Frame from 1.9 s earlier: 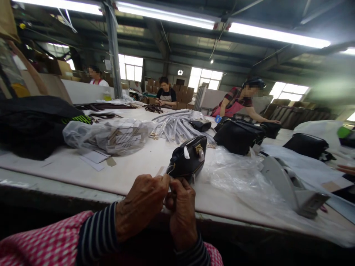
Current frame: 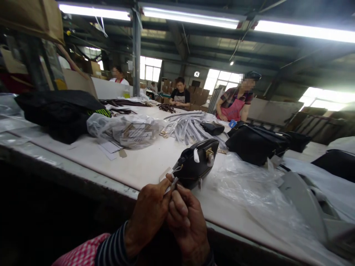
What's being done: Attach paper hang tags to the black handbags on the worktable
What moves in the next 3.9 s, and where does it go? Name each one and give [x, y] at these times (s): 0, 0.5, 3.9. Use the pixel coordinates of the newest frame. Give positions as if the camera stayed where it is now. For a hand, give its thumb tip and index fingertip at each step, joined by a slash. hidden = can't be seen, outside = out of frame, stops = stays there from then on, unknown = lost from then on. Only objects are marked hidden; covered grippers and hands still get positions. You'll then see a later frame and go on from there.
black handbag with gold lock: [196, 163] [194, 162] [300, 159]
left hand: [171, 185]/[175, 189] [158, 194]/[169, 194] [200, 154]/[193, 161]
right hand: [180, 187]/[182, 203] [174, 176]/[172, 188] [350, 169]/[341, 170]

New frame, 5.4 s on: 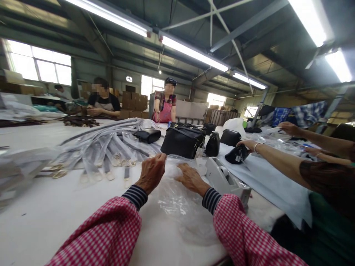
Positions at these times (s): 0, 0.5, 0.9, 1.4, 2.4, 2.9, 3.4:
bunch of small white papers: hidden hidden hidden [182, 151] hidden hidden [149, 105]
left hand: [162, 162]/[165, 163] [161, 161]/[163, 164] [162, 163]/[165, 165] [167, 156]/[166, 167] unknown
right hand: [177, 177]/[175, 167] [178, 169]/[176, 167] [183, 171]/[179, 171] [183, 152]/[186, 152] unknown

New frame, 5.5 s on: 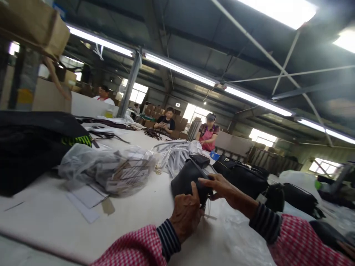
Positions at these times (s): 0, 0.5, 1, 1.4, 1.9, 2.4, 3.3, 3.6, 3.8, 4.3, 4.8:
black handbag with gold lock: [190, 183] [197, 195] [207, 209] [213, 211] [213, 211] [213, 211] [208, 213] [210, 213] stops
small white protective sleeve: hidden hidden hidden [164, 206] [209, 264] [207, 237] [206, 215] [204, 213] [205, 210] [208, 207] [209, 208]

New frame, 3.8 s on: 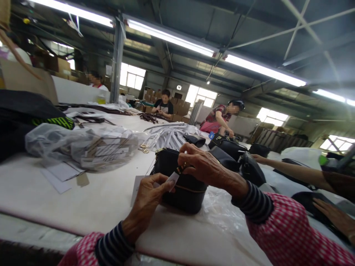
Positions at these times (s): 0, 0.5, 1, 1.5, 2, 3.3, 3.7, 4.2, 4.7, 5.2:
black handbag with gold lock: [181, 183] [182, 182] [182, 183] [182, 183] [183, 183] [183, 186] [182, 185] [183, 195] [181, 195] [182, 186]
small white protective sleeve: [173, 180] [176, 176] [178, 178] [177, 176] [181, 176] [179, 174] [181, 172] [171, 173] [168, 171] [177, 171]
left hand: [175, 179]/[173, 188] [179, 177]/[175, 185] [182, 177]/[176, 184] [182, 176]/[176, 183] [187, 174]/[181, 176] unknown
right hand: [185, 169]/[183, 167] [187, 168]/[183, 168] [185, 168]/[185, 169] [185, 167]/[184, 169] [187, 163]/[184, 169] [186, 169]/[185, 167] [186, 169]/[184, 168] [196, 162]/[191, 159] [193, 165]/[187, 165] [191, 163]/[184, 162]

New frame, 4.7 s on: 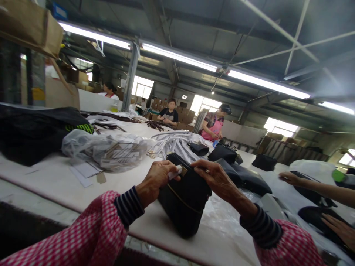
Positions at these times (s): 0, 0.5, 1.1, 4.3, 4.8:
black handbag with gold lock: [185, 195] [186, 188] [183, 187] [183, 185] [172, 181]
small white protective sleeve: [175, 173] [182, 174] [180, 175] [181, 177] [177, 173]
right hand: [196, 169]/[190, 169] [194, 168]/[188, 167] [190, 174]/[182, 170] [261, 206]/[269, 215] [176, 166]/[184, 171]

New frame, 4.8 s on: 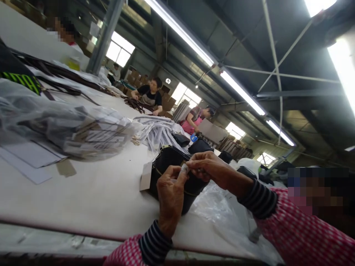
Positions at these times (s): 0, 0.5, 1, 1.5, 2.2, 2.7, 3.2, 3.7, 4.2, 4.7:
black handbag with gold lock: [177, 177] [173, 173] [178, 178] [182, 179] [184, 180] [184, 180] [185, 180] [186, 182] [184, 182] [181, 181]
small white protective sleeve: [184, 170] [178, 175] [182, 170] stops
left hand: [188, 167]/[188, 172] [185, 169]/[187, 171] [188, 167]/[186, 170] [190, 168]/[186, 169] [187, 166]/[184, 168] [187, 166]/[186, 169] [188, 166]/[187, 171] [189, 167]/[185, 169] [191, 168]/[185, 168] [185, 175]/[182, 173]
right hand: [185, 163]/[192, 169] [183, 168]/[188, 169] [186, 166]/[190, 171] [188, 169]/[189, 171] [190, 169]/[191, 171] [193, 174]/[190, 167] [191, 171]/[190, 166] [185, 172]/[187, 174] [189, 170]/[187, 173] [202, 173]/[202, 166]

